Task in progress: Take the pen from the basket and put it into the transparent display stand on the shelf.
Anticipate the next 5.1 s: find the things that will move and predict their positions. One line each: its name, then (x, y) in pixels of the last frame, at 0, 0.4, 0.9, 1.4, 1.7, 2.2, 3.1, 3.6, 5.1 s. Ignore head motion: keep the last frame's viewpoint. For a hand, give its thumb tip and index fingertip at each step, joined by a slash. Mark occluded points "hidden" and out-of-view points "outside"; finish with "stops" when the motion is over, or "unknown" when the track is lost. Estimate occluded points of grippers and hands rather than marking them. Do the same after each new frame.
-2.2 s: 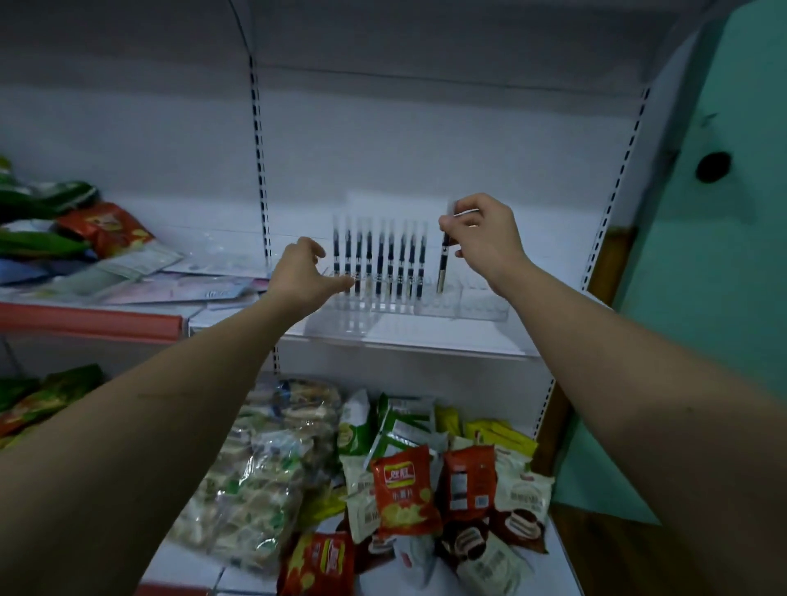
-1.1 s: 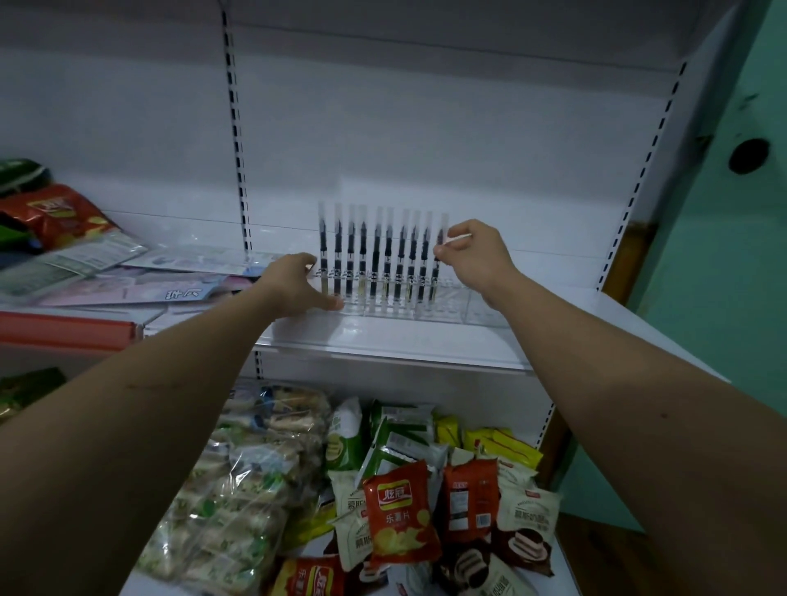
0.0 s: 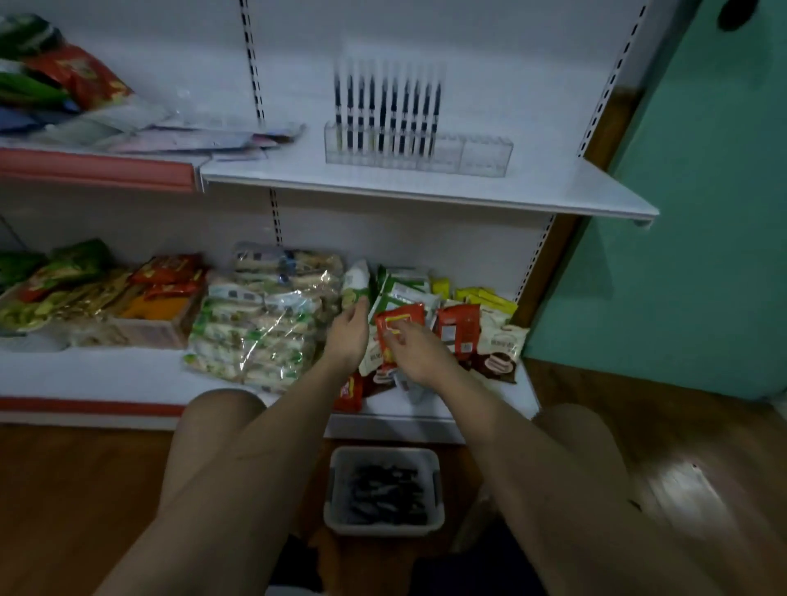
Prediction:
black pen with clear cap: hidden hidden hidden hidden hidden (403, 415) (454, 115) (463, 82) (448, 115)
left hand: (365, 297)/(372, 306) (357, 398)/(362, 414) (359, 435)/(366, 448) (352, 448)/(362, 458) (353, 427)/(363, 445) (374, 366)/(380, 375) (351, 136)/(349, 125) (362, 145)/(357, 124) (385, 193)/(384, 175)
right hand: (381, 329)/(387, 325) (376, 421)/(382, 424) (389, 491)/(386, 491) (386, 490)/(382, 489) (388, 457)/(387, 458) (397, 396)/(406, 394) (456, 77)/(461, 73) (470, 42)/(476, 38) (404, 207)/(409, 189)

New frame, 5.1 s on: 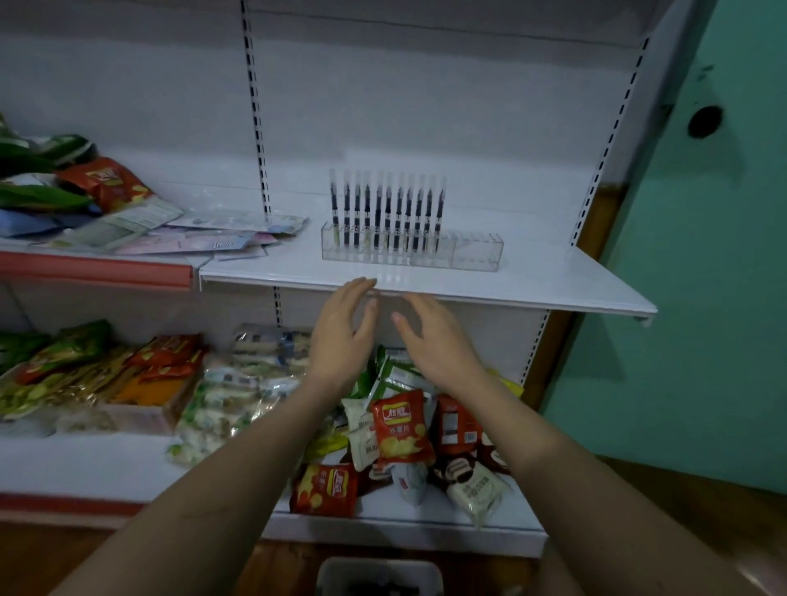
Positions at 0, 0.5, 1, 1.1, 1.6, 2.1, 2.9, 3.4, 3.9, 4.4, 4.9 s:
black pen with clear cap: hidden hidden hidden hidden hidden hidden (419, 331) (462, 195) (460, 193) (450, 217) (450, 217)
left hand: (374, 299)/(374, 279) (355, 453)/(364, 451) (345, 565)/(345, 578) (345, 568)/(348, 583) (337, 581)/(344, 595) (345, 545)/(354, 558) (367, 305)/(376, 315) (355, 224)/(330, 213) (363, 241)/(327, 217) (363, 241)/(328, 216) (360, 235)/(334, 212)
right hand: (394, 313)/(400, 291) (376, 484)/(381, 471) outside outside outside (375, 556)/(377, 567) (416, 300)/(420, 308) (470, 155)/(469, 162) (466, 160)/(464, 165) (449, 212)/(451, 214) (430, 243)/(442, 227)

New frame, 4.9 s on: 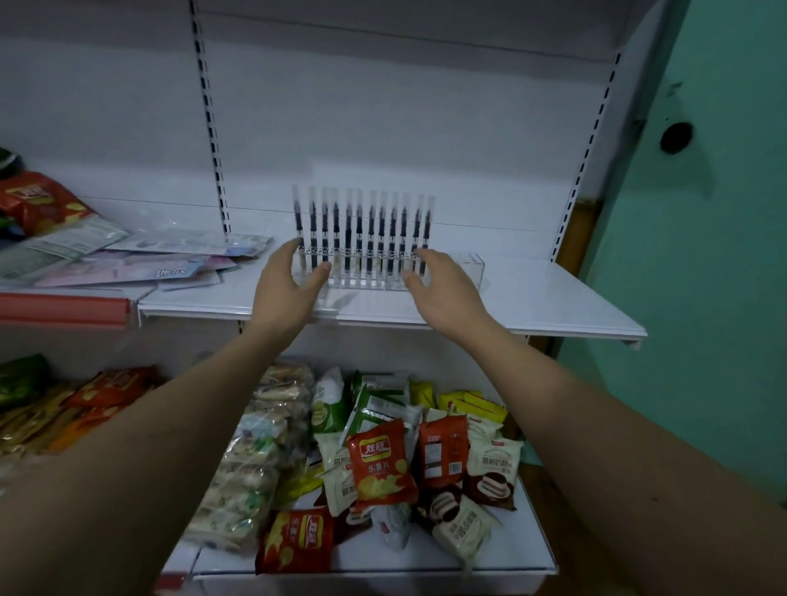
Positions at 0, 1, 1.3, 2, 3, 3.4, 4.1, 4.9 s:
black pen with clear cap: hidden hidden hidden hidden (373, 532) (398, 382) (458, 219) (443, 215)
left hand: (327, 260)/(298, 234) (325, 566)/(330, 566) outside outside (331, 494)/(341, 492) (345, 357)/(359, 363) (337, 270)/(323, 242) (323, 265)/(327, 246)
right hand: (406, 268)/(418, 248) outside outside outside (365, 508)/(375, 514) (394, 356)/(384, 361) (462, 187)/(465, 188) (445, 192)/(446, 189)

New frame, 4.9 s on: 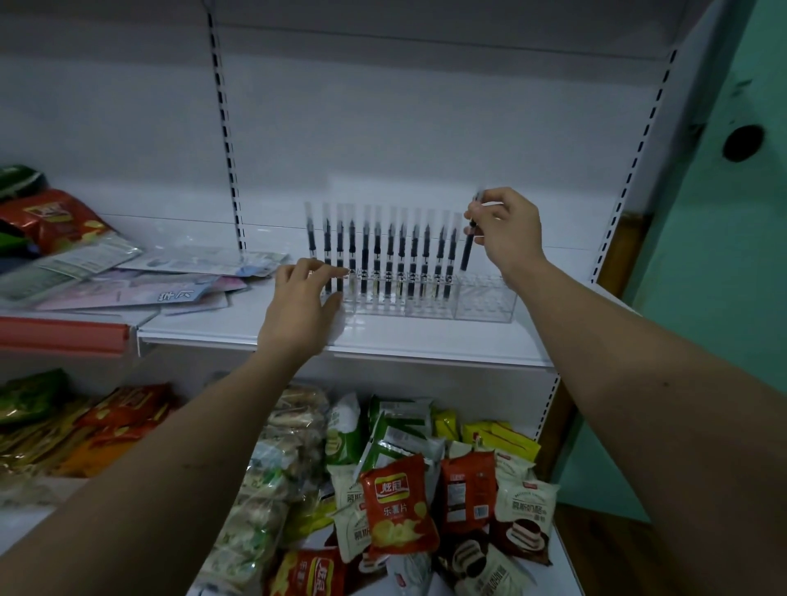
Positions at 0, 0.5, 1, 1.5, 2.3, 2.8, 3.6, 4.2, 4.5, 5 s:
black pen with clear cap: (471, 234) (465, 256) stops
black pen with clear cap: hidden hidden hidden hidden hidden hidden outside (402, 525) (431, 408) (510, 235)
left hand: (337, 288)/(342, 267) (337, 288)/(342, 268) (376, 325)/(370, 292) (331, 540)/(349, 523) outside outside outside (330, 466)/(336, 447) (366, 345)/(371, 327) (393, 291)/(396, 265)
right hand: (474, 208)/(475, 205) (461, 260)/(466, 251) (425, 320)/(445, 288) (367, 561)/(378, 520) outside outside outside (397, 503)/(387, 524) (418, 368)/(406, 382) (534, 185)/(522, 188)

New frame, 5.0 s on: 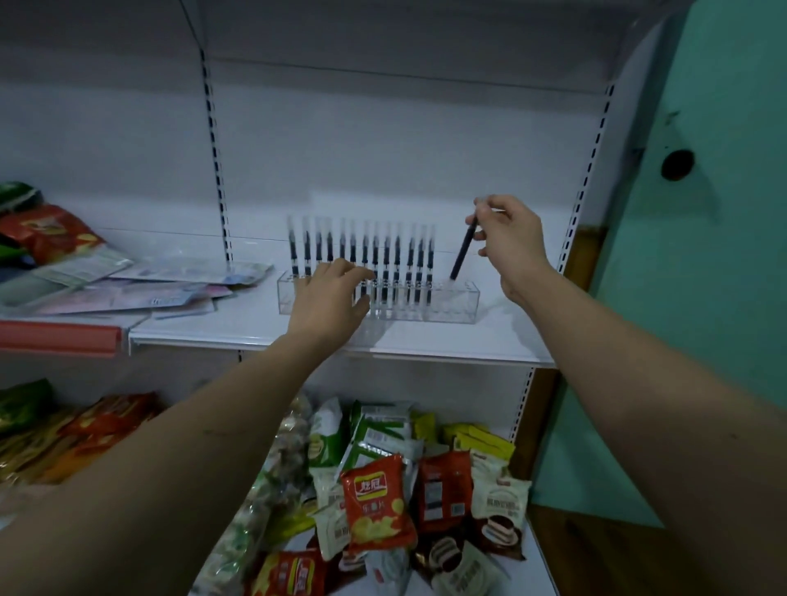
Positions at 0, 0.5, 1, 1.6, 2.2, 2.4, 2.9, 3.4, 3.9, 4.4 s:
black pen with clear cap: (466, 243) (447, 240) (444, 259) (440, 267) stops
left hand: (366, 294)/(369, 272) (373, 294)/(377, 279) (368, 292)/(372, 278) (364, 288)/(356, 265) (322, 403)/(329, 380) (311, 474)/(319, 453) outside outside outside outside
right hand: (484, 201)/(475, 203) (457, 214)/(449, 208) (450, 241)/(444, 237) (450, 272)/(454, 257) (357, 429)/(372, 395) (345, 493)/(358, 461) outside outside outside outside

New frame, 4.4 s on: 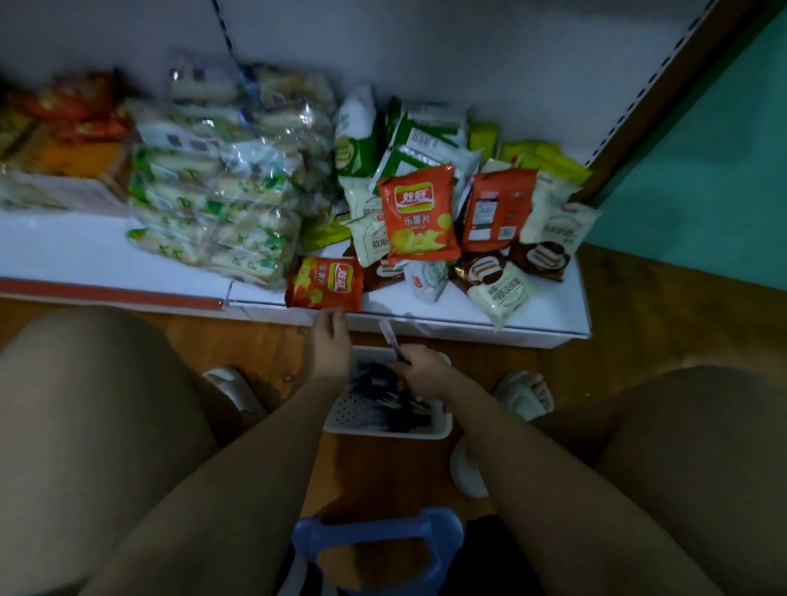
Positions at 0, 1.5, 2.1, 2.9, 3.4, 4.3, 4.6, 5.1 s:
black pen with clear cap: (398, 353) outside outside outside outside hidden hidden hidden
left hand: (338, 311)/(349, 313) outside outside outside (349, 196)/(364, 182) (351, 352)/(353, 357) (356, 357)/(357, 368) (347, 355)/(354, 360)
right hand: (392, 361)/(392, 370) outside outside outside (412, 236)/(428, 207) (397, 394)/(399, 398) (389, 392)/(382, 381) (390, 392)/(390, 395)

